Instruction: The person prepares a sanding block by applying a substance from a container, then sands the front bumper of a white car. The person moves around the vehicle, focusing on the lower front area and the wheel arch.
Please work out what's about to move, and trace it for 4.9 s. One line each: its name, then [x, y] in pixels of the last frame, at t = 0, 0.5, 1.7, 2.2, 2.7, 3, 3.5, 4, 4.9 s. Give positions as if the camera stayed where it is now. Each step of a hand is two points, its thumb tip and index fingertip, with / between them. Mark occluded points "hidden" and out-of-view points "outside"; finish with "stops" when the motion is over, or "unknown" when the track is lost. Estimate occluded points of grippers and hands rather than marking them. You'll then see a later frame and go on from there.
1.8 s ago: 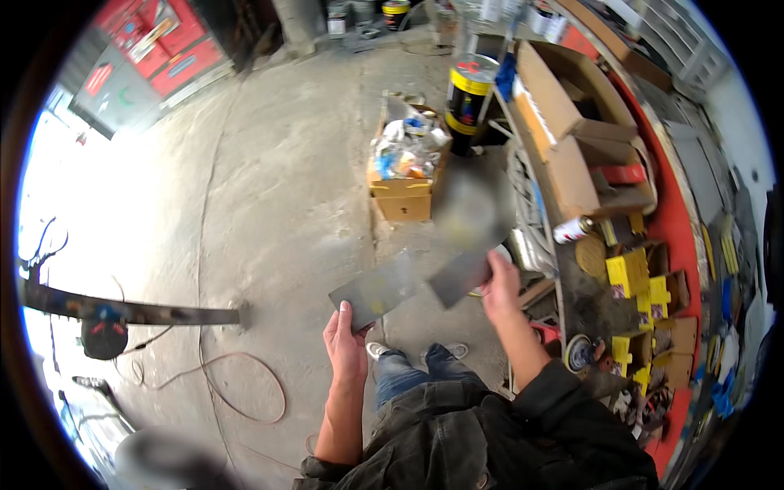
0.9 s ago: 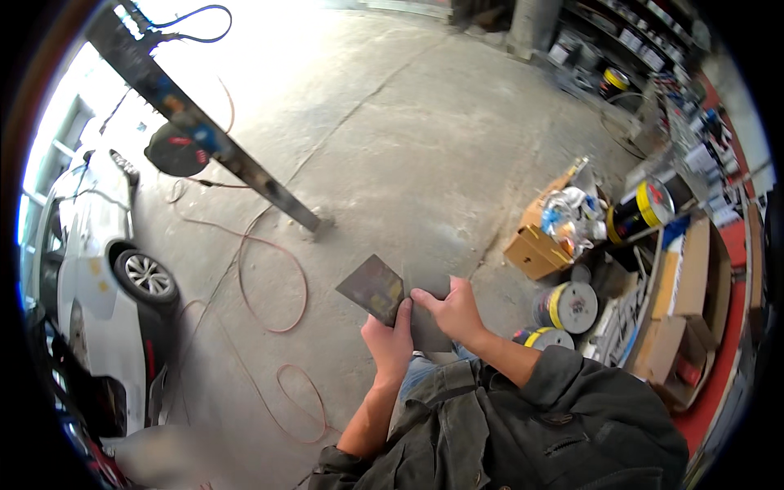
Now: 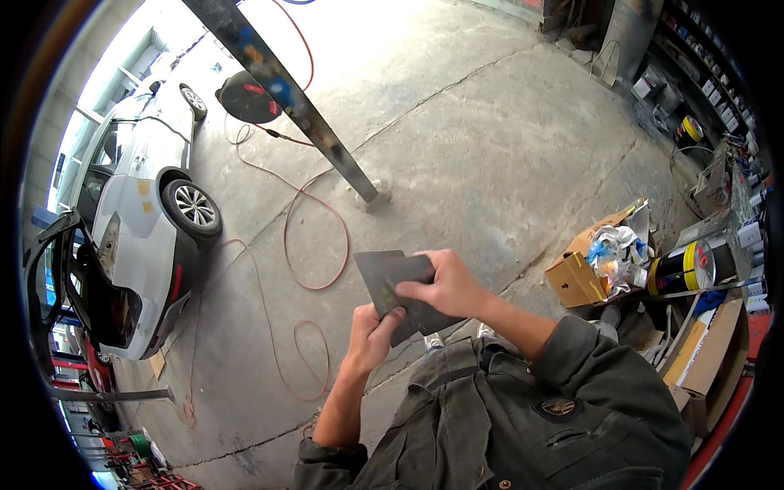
thin rectangular steel putty scraper: [381, 289] [400, 319] [395, 324] [379, 314] [376, 319] [391, 260] [372, 290] [391, 294] [386, 315]
thin rectangular steel putty scraper: [420, 292] [404, 274] [418, 286] [405, 312] [406, 309] [394, 310] [430, 292] [421, 300] [436, 275]
left hand: [397, 315]/[399, 320] [400, 328]/[401, 292] [390, 325]/[401, 307] [390, 335]/[396, 298] [384, 335]/[394, 303] [356, 316]/[393, 281] [380, 289]/[358, 271] [398, 298]/[395, 284] [368, 289]/[370, 299]
right hand: [401, 287]/[407, 278] [397, 276]/[399, 263] [399, 281]/[393, 257] [388, 303]/[388, 292] [380, 298]/[386, 289] [380, 304]/[377, 296] [420, 270]/[419, 268] [410, 280]/[410, 281] [430, 245]/[425, 250]

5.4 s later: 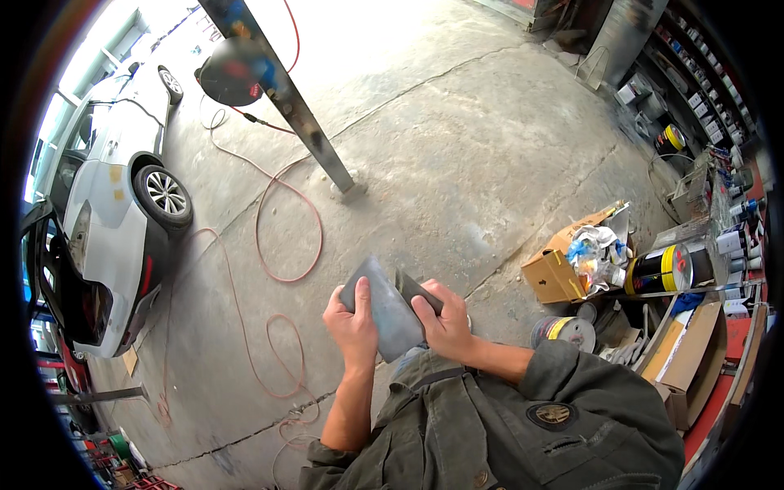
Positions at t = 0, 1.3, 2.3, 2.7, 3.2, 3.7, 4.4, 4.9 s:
thin rectangular steel putty scraper: [385, 310] [386, 321] [391, 312] [376, 291] [394, 308] [389, 320] [405, 277] [384, 292]
thin rectangular steel putty scraper: [416, 294] [445, 354] [440, 320] [420, 313] [436, 271] [427, 278] [416, 288] [436, 304]
left hand: [361, 278]/[366, 292] [372, 289]/[368, 299] [369, 285]/[369, 299] [379, 288]/[363, 278] [371, 287]/[377, 287] [360, 285]/[374, 288] [401, 287]/[410, 288] [382, 291]/[372, 278]
right hand: [413, 298]/[419, 298] [415, 347]/[400, 373] [425, 299]/[418, 318] [413, 292]/[412, 295] [444, 249]/[448, 270] [437, 287]/[431, 276] [406, 309]/[417, 271] [435, 277]/[431, 286]

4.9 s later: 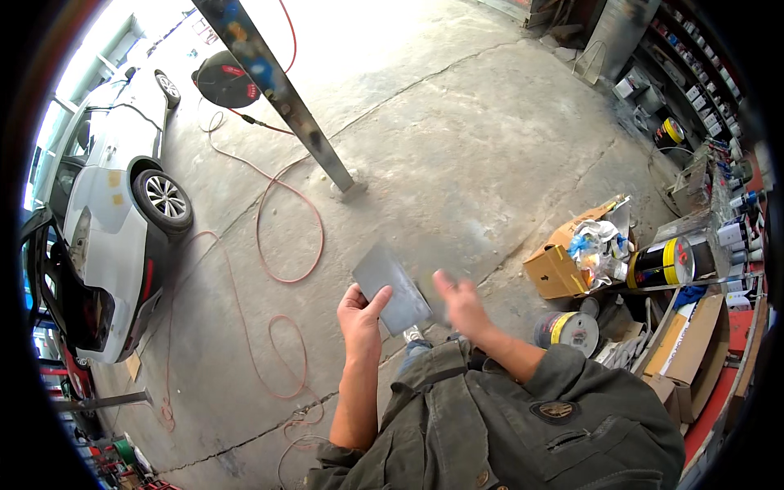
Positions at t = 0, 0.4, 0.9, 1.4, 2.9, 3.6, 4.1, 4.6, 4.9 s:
thin rectangular steel putty scraper: [390, 289] [383, 284] [393, 290] [400, 323] [403, 313] [415, 316] [429, 345] [428, 349] [432, 355]
thin rectangular steel putty scraper: [441, 300] [430, 292] [427, 299] [413, 280] [437, 293] [450, 298] [433, 303] stops
left hand: [387, 288]/[377, 275] [394, 284]/[380, 269] [402, 293]/[399, 282] [393, 297]/[396, 295] [387, 281]/[391, 290] [404, 290]/[400, 278] [414, 311]/[413, 314] [414, 311]/[412, 302] [414, 320]/[412, 308]
right hand: [440, 273]/[436, 282] [422, 279]/[423, 281] [419, 280]/[424, 281] [406, 280]/[415, 279] [428, 273]/[417, 282] [440, 283]/[437, 278] [426, 306]/[426, 301] [430, 302]/[434, 299] [431, 309]/[438, 307]

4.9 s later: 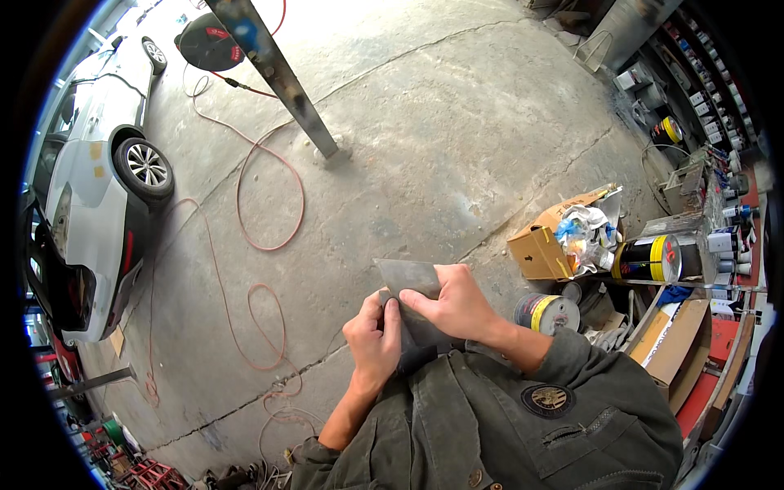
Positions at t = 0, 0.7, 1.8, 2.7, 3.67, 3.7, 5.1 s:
thin rectangular steel putty scraper: [408, 342] [415, 343] [421, 341] [408, 340] [427, 338] [427, 338] [401, 314]
thin rectangular steel putty scraper: [414, 292] [410, 284] [412, 286] [425, 308] [419, 280] [419, 283] [436, 277]
left hand: [390, 303]/[388, 290] [397, 302]/[399, 298] [404, 302]/[406, 303] [402, 311]/[402, 305] [425, 325]/[424, 323] [426, 327]/[425, 325] [410, 332]/[412, 310]
right hand: [409, 294]/[416, 290] [409, 293]/[411, 280] [416, 291]/[423, 279] [414, 305]/[425, 301] [423, 293]/[428, 282] [424, 296]/[430, 284] [418, 261]/[417, 239]

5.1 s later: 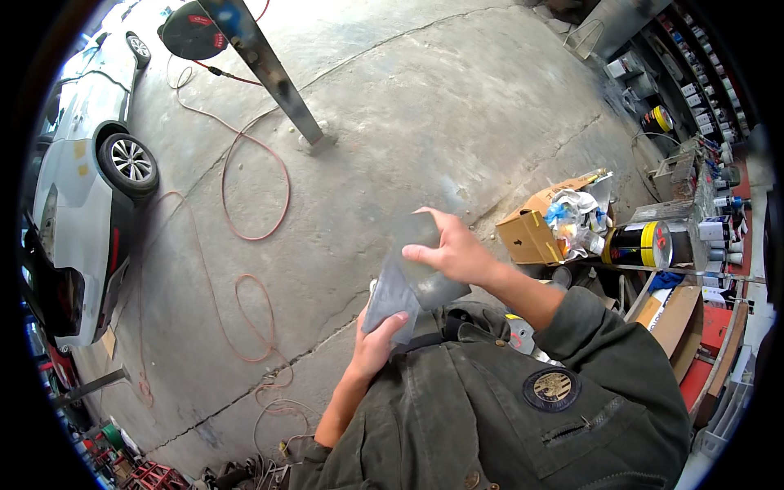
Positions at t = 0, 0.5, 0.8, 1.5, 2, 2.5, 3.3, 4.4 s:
thin rectangular steel putty scraper: [392, 300] [369, 316] [360, 311] [336, 307] [369, 240] [356, 283] [315, 259] [167, 247]
thin rectangular steel putty scraper: [428, 261] [378, 295] [372, 283] [358, 290] [328, 299] [378, 259] [352, 280] [192, 238]
left hand: [402, 319]/[402, 295] [389, 328]/[393, 306] [379, 325]/[386, 304] [356, 322]/[364, 291] [358, 330]/[367, 298] [319, 285]/[353, 235] [328, 270]/[325, 262] [164, 244]/[164, 244]
right hand: [408, 244]/[406, 222] [368, 304]/[373, 288] [359, 289]/[366, 274] [349, 287]/[351, 277] [340, 306]/[338, 292] [372, 233]/[362, 249] [337, 258]/[338, 252] [184, 234]/[188, 234]

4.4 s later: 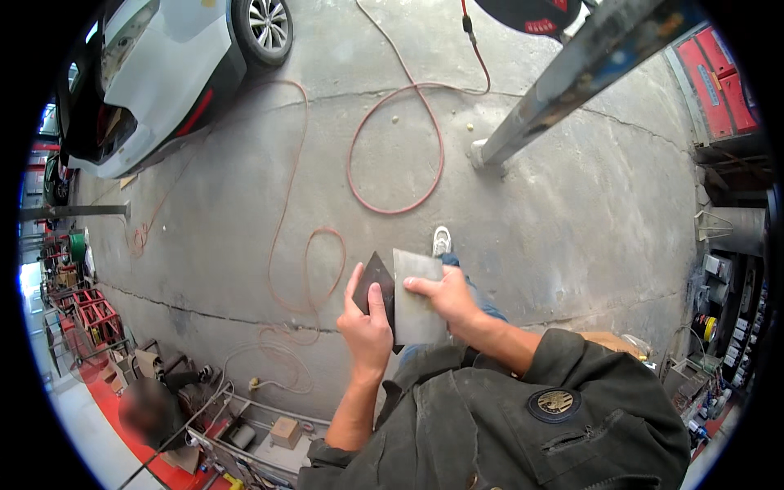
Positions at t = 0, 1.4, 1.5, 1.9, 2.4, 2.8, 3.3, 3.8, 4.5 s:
thin rectangular steel putty scraper: [375, 289] [250, 181] [258, 180] [290, 170] [268, 147] [256, 140] [270, 150] [273, 171] [279, 188]
thin rectangular steel putty scraper: [418, 298] [314, 115] [303, 136] [274, 128] [308, 157] [310, 175] [301, 172] [298, 163] [306, 164]
left hand: [373, 285]/[362, 272] [224, 141]/[240, 154] [232, 144]/[249, 152] [277, 145]/[289, 150] [272, 149]/[262, 141] [269, 139]/[261, 141] [280, 156]/[278, 155] [276, 167]/[293, 183] [285, 176]/[284, 174]
right hand: [407, 282]/[406, 279] [312, 123]/[312, 113] [297, 122]/[308, 121] [295, 146]/[310, 126] [306, 141]/[304, 159] [303, 151]/[313, 162] [294, 149]/[300, 157] [287, 140]/[291, 145] [287, 143]/[289, 151]

